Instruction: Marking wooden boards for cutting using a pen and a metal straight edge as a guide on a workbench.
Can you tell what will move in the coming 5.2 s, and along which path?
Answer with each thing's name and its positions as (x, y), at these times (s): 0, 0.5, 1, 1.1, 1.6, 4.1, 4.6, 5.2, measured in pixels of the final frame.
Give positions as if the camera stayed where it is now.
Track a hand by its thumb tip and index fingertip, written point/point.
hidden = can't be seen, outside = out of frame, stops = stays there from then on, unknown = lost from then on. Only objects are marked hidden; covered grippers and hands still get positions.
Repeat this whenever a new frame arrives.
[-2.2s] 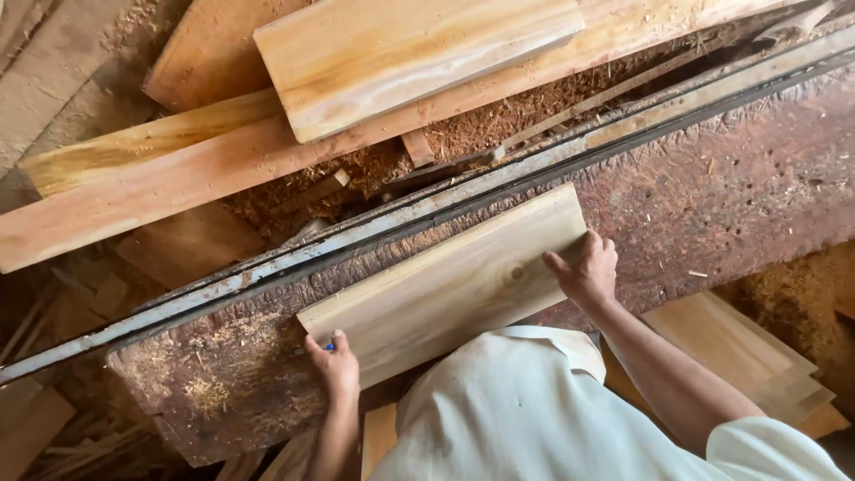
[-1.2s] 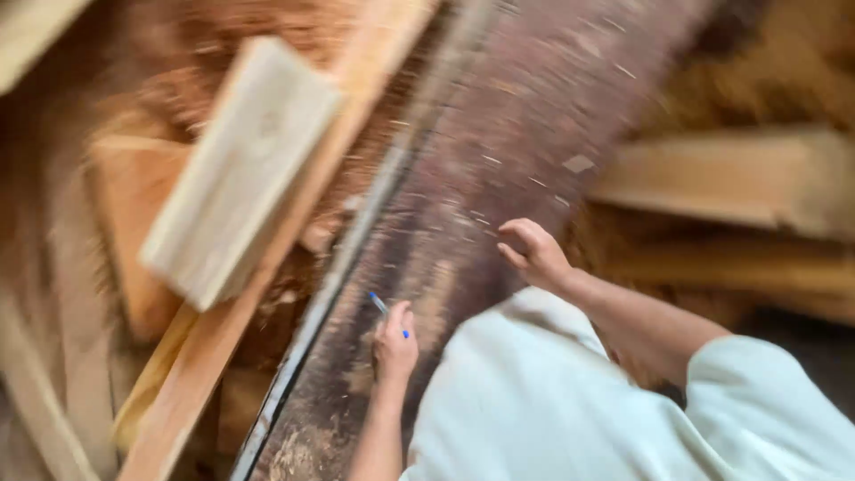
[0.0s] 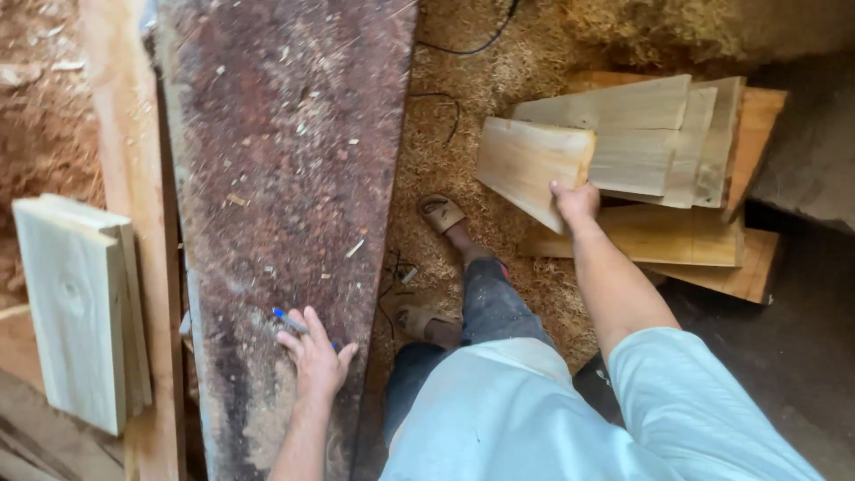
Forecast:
blue ballpoint pen: (299, 327) (354, 371) outside outside (169, 469) outside outside outside
long metal straight edge: (180, 227) (180, 227) (180, 227) (180, 227) (180, 227) (257, 446) (260, 439) (292, 397)
yellowish wooden board: (532, 167) (449, 377) outside outside (234, 452) (219, 459) stops
left hand: (354, 346)/(305, 313) (405, 397)/(368, 359) outside outside (197, 466)/(198, 461) outside outside outside
right hand: (550, 185)/(564, 183) (494, 380)/(479, 335) (217, 452)/(205, 459) (237, 433)/(228, 444) (242, 363)/(242, 344) unknown

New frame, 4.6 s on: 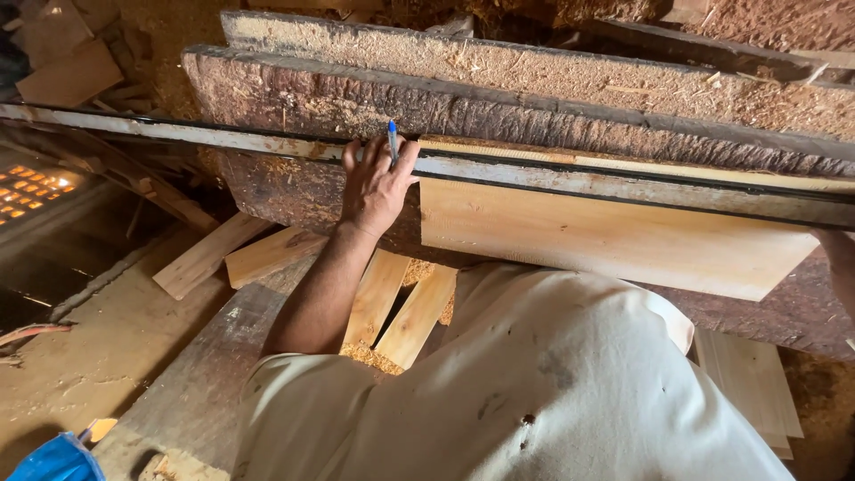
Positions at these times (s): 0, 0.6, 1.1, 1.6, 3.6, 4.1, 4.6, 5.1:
blue ballpoint pen: (393, 147) (365, 138) (366, 148) (367, 148) (384, 157) (562, 152) outside (557, 177)
long metal straight edge: (514, 174) (560, 184) (585, 193) (581, 191) (506, 182) (595, 187) (574, 186) (583, 181)
left hand: (412, 176)/(412, 146) (405, 178)/(404, 153) (409, 179)/(406, 152) (408, 179)/(405, 153) (407, 180)/(409, 151) (601, 145)/(612, 123) outside (569, 177)/(583, 176)

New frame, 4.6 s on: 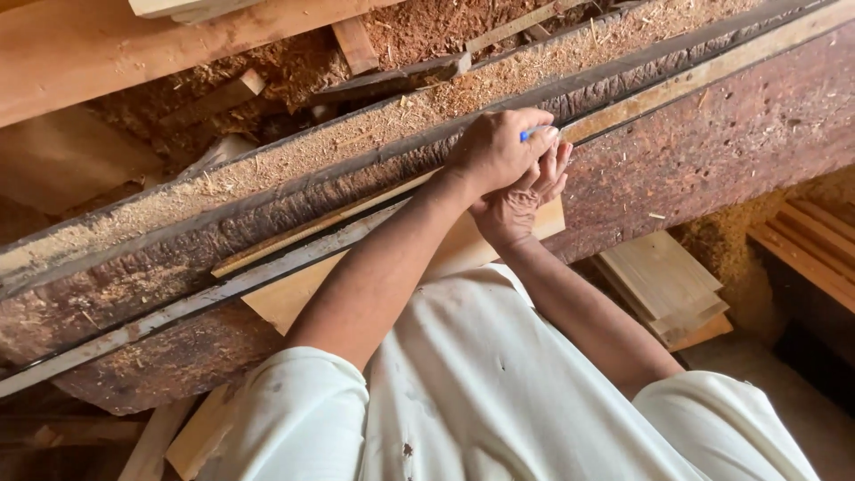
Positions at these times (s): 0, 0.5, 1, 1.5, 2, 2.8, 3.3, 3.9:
blue ballpoint pen: (532, 135) (301, 248) (166, 293) (155, 182) (163, 212) (17, 69) (387, 257) (586, 223)
long metal straight edge: (381, 220) (392, 209) (350, 229) (342, 135) (374, 126) (426, 110) stops
yellowish wooden board: (401, 238) (401, 238) (401, 238) (401, 238) (401, 238) outside outside outside
left hand: (549, 131)/(553, 120) (309, 243)/(321, 235) (208, 317)/(187, 293) (209, 200)/(187, 200) (192, 209)/(179, 191) (39, 46)/outside (408, 270)/(412, 254) (563, 268)/(597, 219)
right hand: (470, 182)/(526, 155) (452, 176)/(530, 141) (451, 183)/(526, 151) (515, 69)/(541, 56) (549, 61)/(587, 10) outside (579, 229)/(594, 219) (639, 325)/(640, 327)

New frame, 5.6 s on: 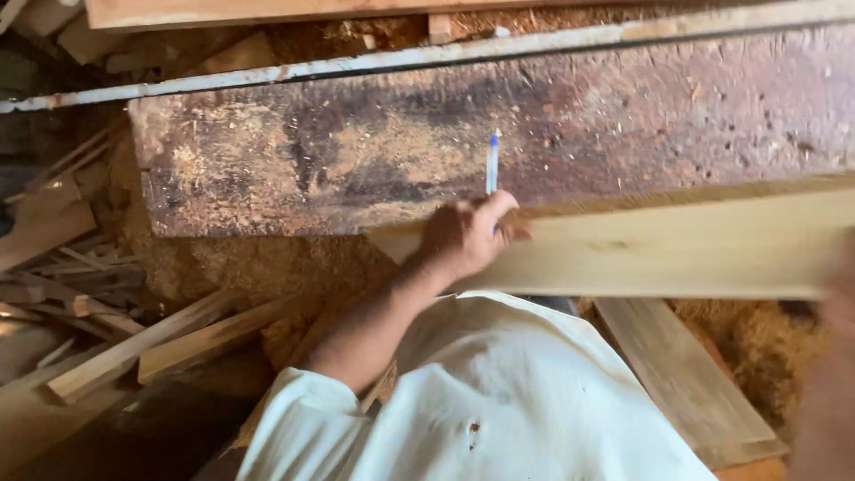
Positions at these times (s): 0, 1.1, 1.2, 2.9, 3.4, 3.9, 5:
blue ballpoint pen: (492, 171) (351, 9) (345, 22) (260, 101) (267, 95) (259, 90) (253, 99)
long metal straight edge: (448, 55) (406, 13) (415, 26) (326, 75) (322, 69) (322, 69) (384, 42)
pale wooden board with a small dark knot: (628, 244) (423, 117) (416, 122) stops
left hand: (514, 228)/(512, 208) (371, 53)/(363, 35) (354, 66)/(349, 50) (286, 126)/(279, 96) (284, 121)/(282, 97) (280, 124)/(283, 96) (288, 129)/(282, 103)

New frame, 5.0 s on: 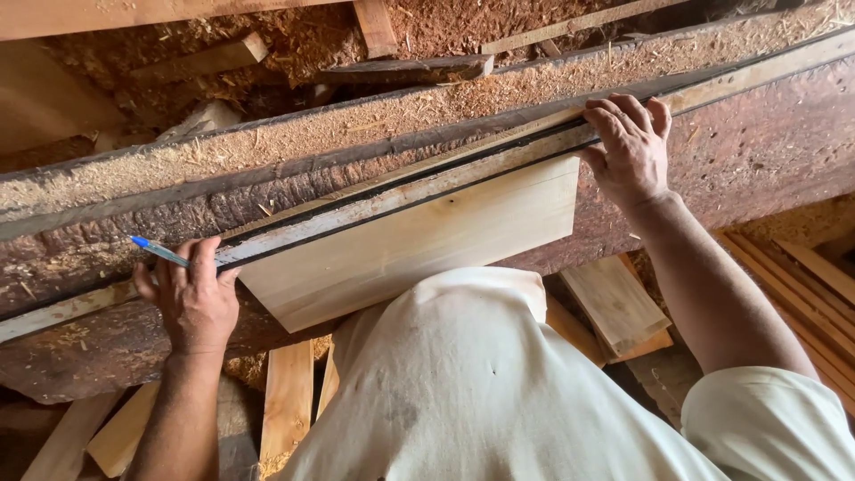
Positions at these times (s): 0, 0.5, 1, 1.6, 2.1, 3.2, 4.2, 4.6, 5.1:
blue ballpoint pen: (166, 253) (166, 248) (162, 240) (326, 187) (590, 120) (200, 222) (139, 177) (242, 281) outside
long metal straight edge: (401, 198) (377, 206) (312, 227) (426, 188) (417, 195) (356, 222) (437, 120) stops
pale wooden board with a small dark knot: (414, 234) (414, 234) (414, 234) (414, 234) (414, 234) (414, 234) (414, 234) (417, 220) outside
left hand: (236, 266)/(217, 243) (235, 264)/(217, 245) (241, 267)/(209, 242) (362, 178)/(353, 154) (608, 121)/(610, 113) (259, 272)/(224, 237) (211, 181)/(168, 165) (245, 259)/(224, 252) outside
right hand: (571, 146)/(586, 109) (546, 147)/(583, 114) (479, 172)/(549, 149) (474, 174)/(560, 137) (493, 171)/(560, 144) (479, 181)/(555, 137) (614, 96)/(631, 87) (537, 198)/(581, 180) outside

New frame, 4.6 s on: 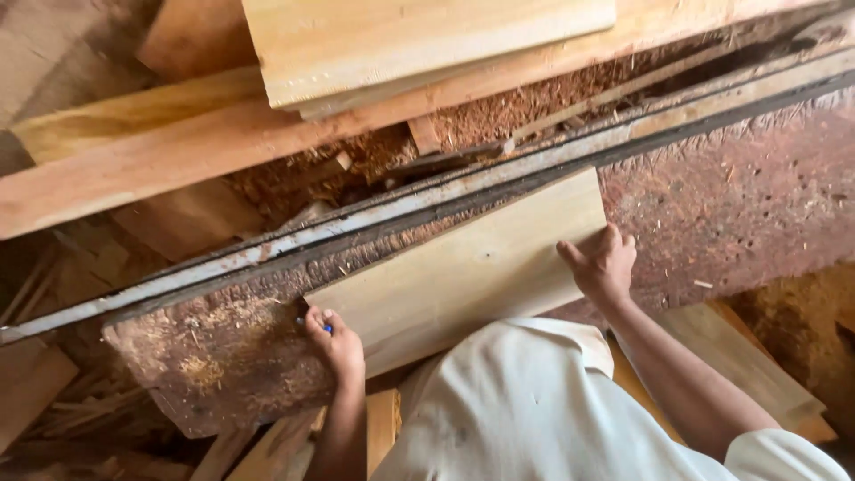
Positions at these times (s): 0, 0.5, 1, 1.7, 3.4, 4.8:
blue ballpoint pen: (323, 326) (226, 74) (488, 243) (665, 260) (594, 464) (353, 183)
long metal straight edge: (448, 191) (448, 191) (448, 191) (448, 191) (448, 191) (427, 209)
pale wooden board with a small dark knot: (461, 274) (420, 56) outside outside outside hidden
pale wooden board with grey streaks: (741, 363) (741, 363) (741, 363) (766, 377) outside (500, 265)
left hand: (326, 308)/(313, 304) (242, 57)/(232, 55) (501, 257)/(510, 241) (643, 312)/(667, 260) outside (371, 231)/(363, 221)
right hand: (560, 246)/(603, 227) (582, 28)/(616, 31) (601, 266)/(611, 254) (767, 415)/(778, 428) outside (624, 173)/(637, 155)

